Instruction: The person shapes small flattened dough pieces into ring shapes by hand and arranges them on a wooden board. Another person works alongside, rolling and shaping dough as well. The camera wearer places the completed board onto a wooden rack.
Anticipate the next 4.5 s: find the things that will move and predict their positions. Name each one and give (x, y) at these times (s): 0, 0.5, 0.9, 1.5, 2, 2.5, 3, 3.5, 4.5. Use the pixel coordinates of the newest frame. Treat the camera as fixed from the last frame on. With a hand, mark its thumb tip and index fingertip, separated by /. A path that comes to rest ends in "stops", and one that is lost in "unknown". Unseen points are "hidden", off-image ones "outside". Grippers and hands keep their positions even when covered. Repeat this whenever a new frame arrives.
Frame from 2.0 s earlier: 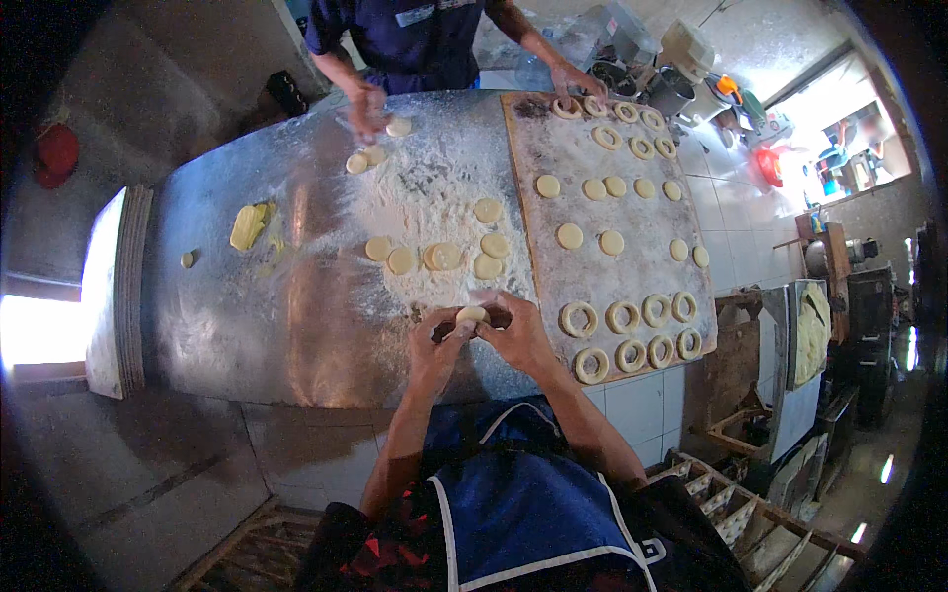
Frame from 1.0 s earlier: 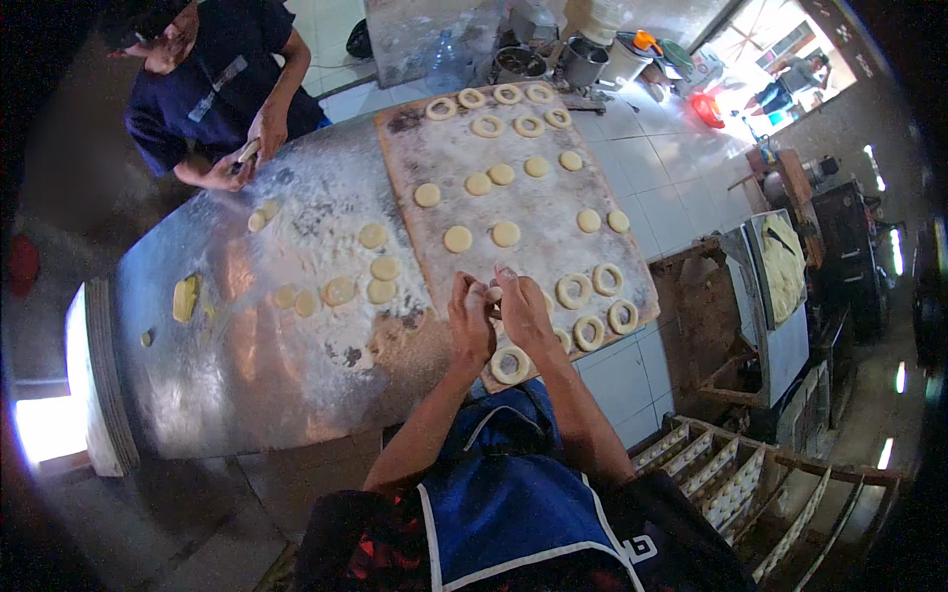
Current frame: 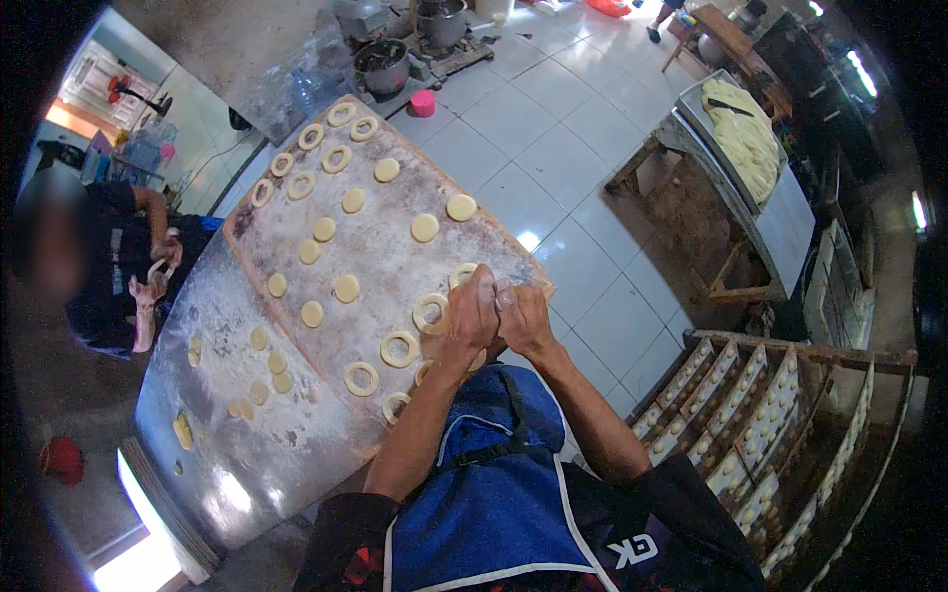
dough piece: (496, 302) (541, 277) (532, 282) stops
dough piece: (277, 363) (277, 363) (277, 363) (277, 363) (275, 383) (275, 411) (287, 399) (328, 349) (500, 252)
left hand: (469, 270)/(479, 284) (512, 256)/(505, 253) (529, 278)/(520, 263) (276, 375)/(267, 370) (276, 388)/(269, 376) (281, 409)/(277, 401) (277, 404)/(275, 388) (307, 344)/(322, 342) (471, 227)/(462, 229)
right hand: (498, 289)/(494, 307) (546, 290)/(554, 277) (547, 290)/(552, 274) (547, 290)/(547, 270) (307, 385)/(299, 364) (282, 412)/(268, 382) (289, 371)/(298, 383) (325, 328)/(350, 346) (513, 255)/(517, 233)

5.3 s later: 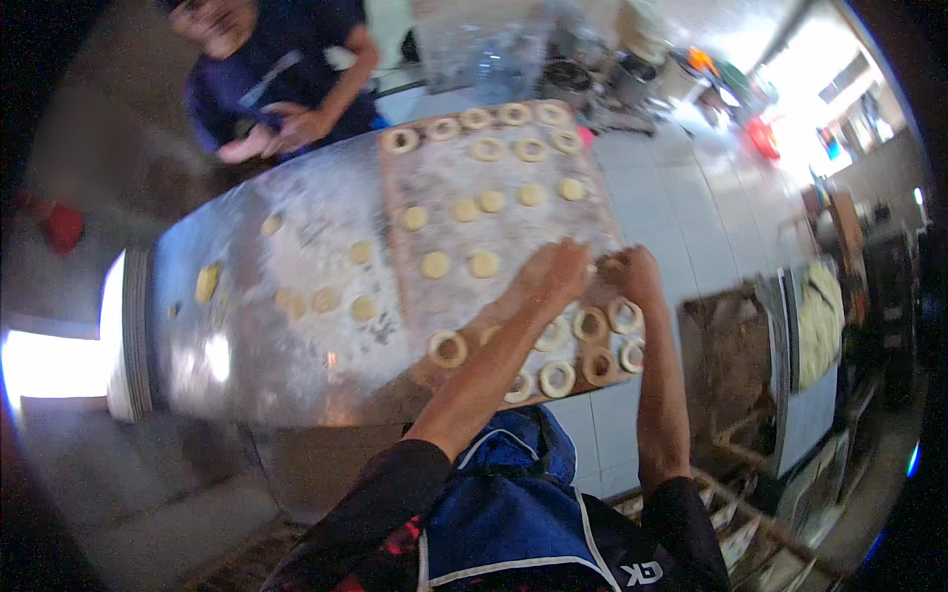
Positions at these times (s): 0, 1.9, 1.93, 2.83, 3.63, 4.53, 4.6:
dough piece: (607, 265) (441, 323) (450, 320) (537, 300) (427, 310) (418, 311) (418, 311)
dough piece: (578, 266) (318, 342) stops
dough piece: (434, 265) (434, 265) (434, 265) (434, 265) (434, 265) (370, 297) (351, 310)
left hand: (580, 266)/(575, 254) (429, 307)/(433, 302) (434, 303)/(441, 301) (507, 271)/(519, 283) (418, 307)/(411, 298) (385, 299)/(377, 283) (360, 310)/(351, 295)
right hand: (604, 270)/(617, 267) (464, 296)/(454, 322) (476, 294)/(463, 320) (548, 287)/(541, 305) (480, 295)/(475, 267) (418, 330)/(415, 317) (400, 334)/(400, 323)

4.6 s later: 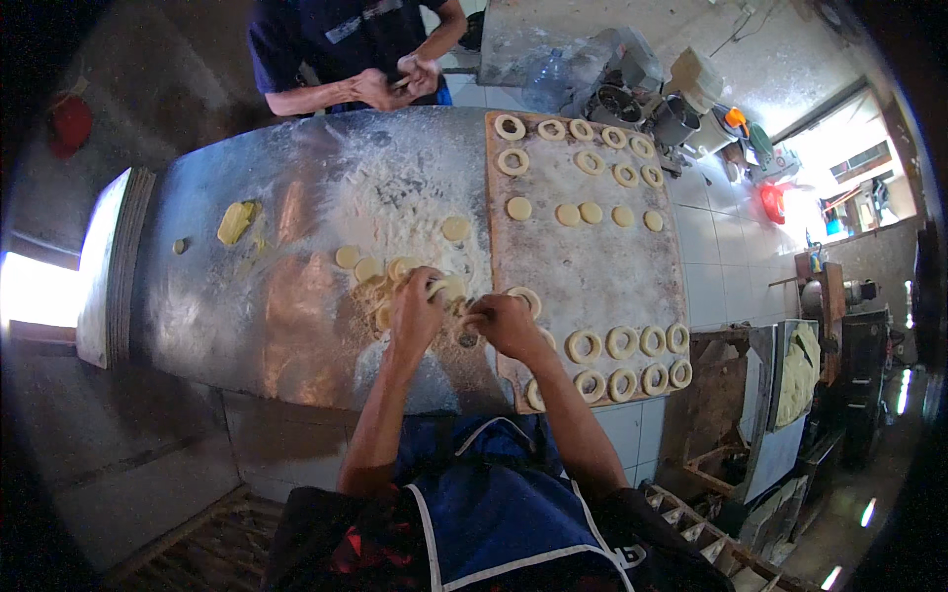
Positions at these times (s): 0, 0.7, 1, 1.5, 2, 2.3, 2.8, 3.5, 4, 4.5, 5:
dough piece: (443, 289) (459, 322) (492, 326) (543, 307) (577, 309) (584, 309) (577, 304) stops
dough piece: (450, 289) (450, 289) (450, 289) (450, 289) (450, 289) (450, 289) (450, 289) (447, 299) (445, 303) (455, 304) (503, 299)
left hand: (445, 290)/(438, 272) (461, 324)/(459, 308) (484, 334)/(480, 312) (517, 283)/(530, 298) (549, 282)/(560, 298) (557, 281)/(566, 300) (557, 292)/(545, 281) (448, 303)/(439, 292) (443, 309)/(444, 300) (451, 311)/(447, 281) (490, 276)/(496, 289)
right hand: (482, 323)/(482, 311) (465, 329)/(479, 307) (508, 307)/(495, 306) (559, 284)/(539, 308) (590, 291)/(580, 312) (587, 301)/(583, 311) (588, 311)/(593, 294) (512, 317)/(513, 295) (452, 308)/(462, 279) (490, 283)/(476, 289) (516, 277)/(504, 302)

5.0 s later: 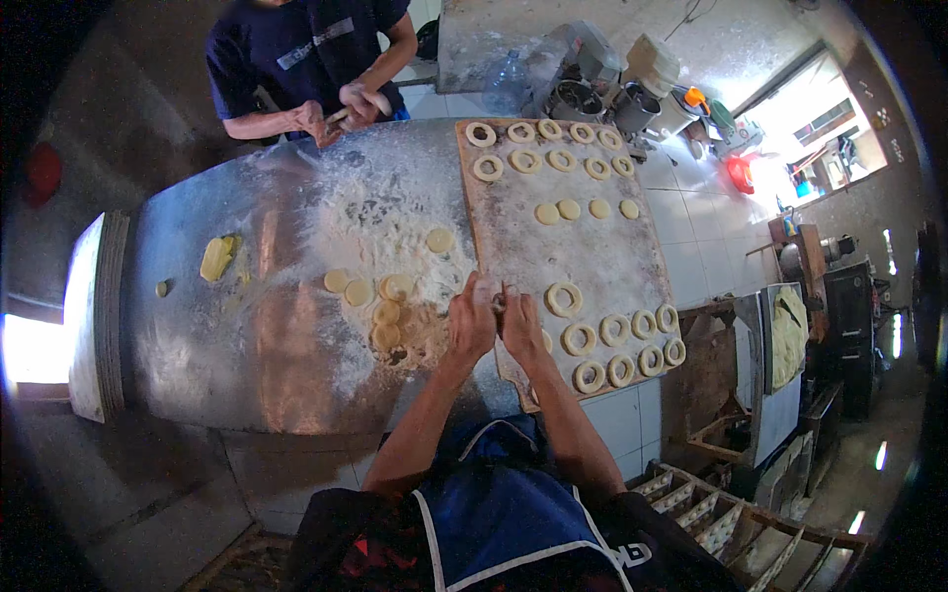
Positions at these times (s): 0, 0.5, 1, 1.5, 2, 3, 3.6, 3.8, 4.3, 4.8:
dough piece: (387, 336) (387, 336) (387, 336) (387, 336) (387, 336) (406, 334) (425, 333) (440, 334) (485, 315) (539, 306)
dough piece: (496, 303) (540, 300) (579, 299) (602, 290) stops
left hand: (481, 283)/(487, 294) (514, 274)/(527, 282) (570, 277)/(568, 292) (586, 273)/(578, 263) (510, 310)/(495, 296) (404, 341)/(397, 326) (421, 329)/(402, 309) (442, 343)/(422, 313) (466, 292)/(471, 296) (515, 287)/(521, 297)
right hand: (506, 281)/(497, 307) (559, 280)/(539, 300) (585, 293)/(582, 296) (619, 300)/(625, 284) (619, 300)/(623, 279) (415, 342)/(417, 328) (428, 341)/(430, 303) (454, 310)/(442, 295) (498, 288)/(482, 303) (538, 287)/(533, 313)

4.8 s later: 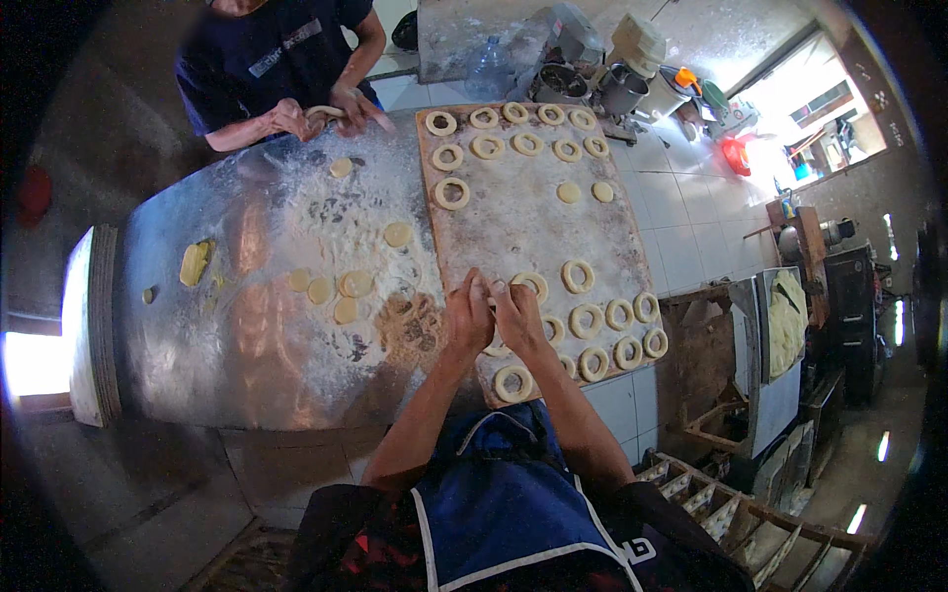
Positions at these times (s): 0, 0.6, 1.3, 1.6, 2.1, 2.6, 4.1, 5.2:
dough piece: (493, 299) (570, 293) (609, 272) stops
dough piece: (357, 283) (357, 283) (357, 283) (357, 283) (357, 283) (359, 291) (445, 305) (628, 298)
left hand: (470, 279)/(481, 290) (560, 264)/(566, 279) (599, 251)/(592, 248) (579, 292)/(580, 275) (476, 293)/(469, 271) (370, 299)/(359, 282) (433, 293)/(436, 298) (611, 277)/(606, 272)
right hand: (495, 279)/(495, 306) (587, 275)/(575, 297) (618, 282)/(627, 269) (612, 295)/(616, 275) (600, 308)/(611, 281) (465, 314)/(462, 289) (456, 283)/(451, 308) (632, 283)/(618, 291)

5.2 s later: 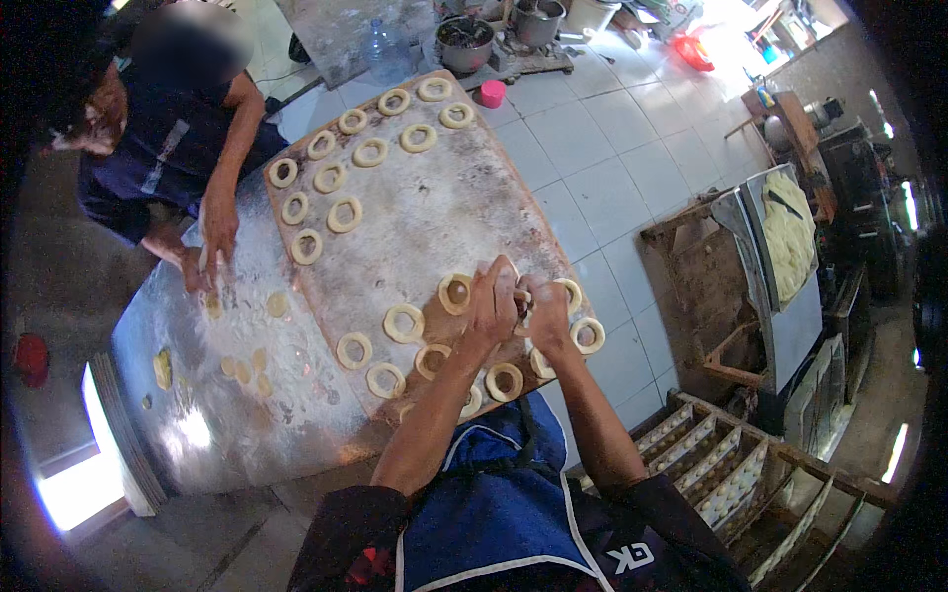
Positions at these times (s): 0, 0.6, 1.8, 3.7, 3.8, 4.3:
dough piece: (523, 300) (537, 254) (534, 261) stops
dough piece: (277, 303) (277, 303) (300, 358) (374, 338) (373, 339) (334, 305)
left hand: (502, 276)/(500, 268) (530, 247)/(517, 237) (291, 369)/(294, 357) (356, 320)/(369, 312) (342, 329)/(358, 320) (321, 300)/(310, 293)
right hand: (524, 281)/(516, 290) (557, 259)/(568, 236) (300, 372)/(297, 348) (370, 323)/(390, 339) (362, 330)/(380, 334) (361, 303)/(361, 275)

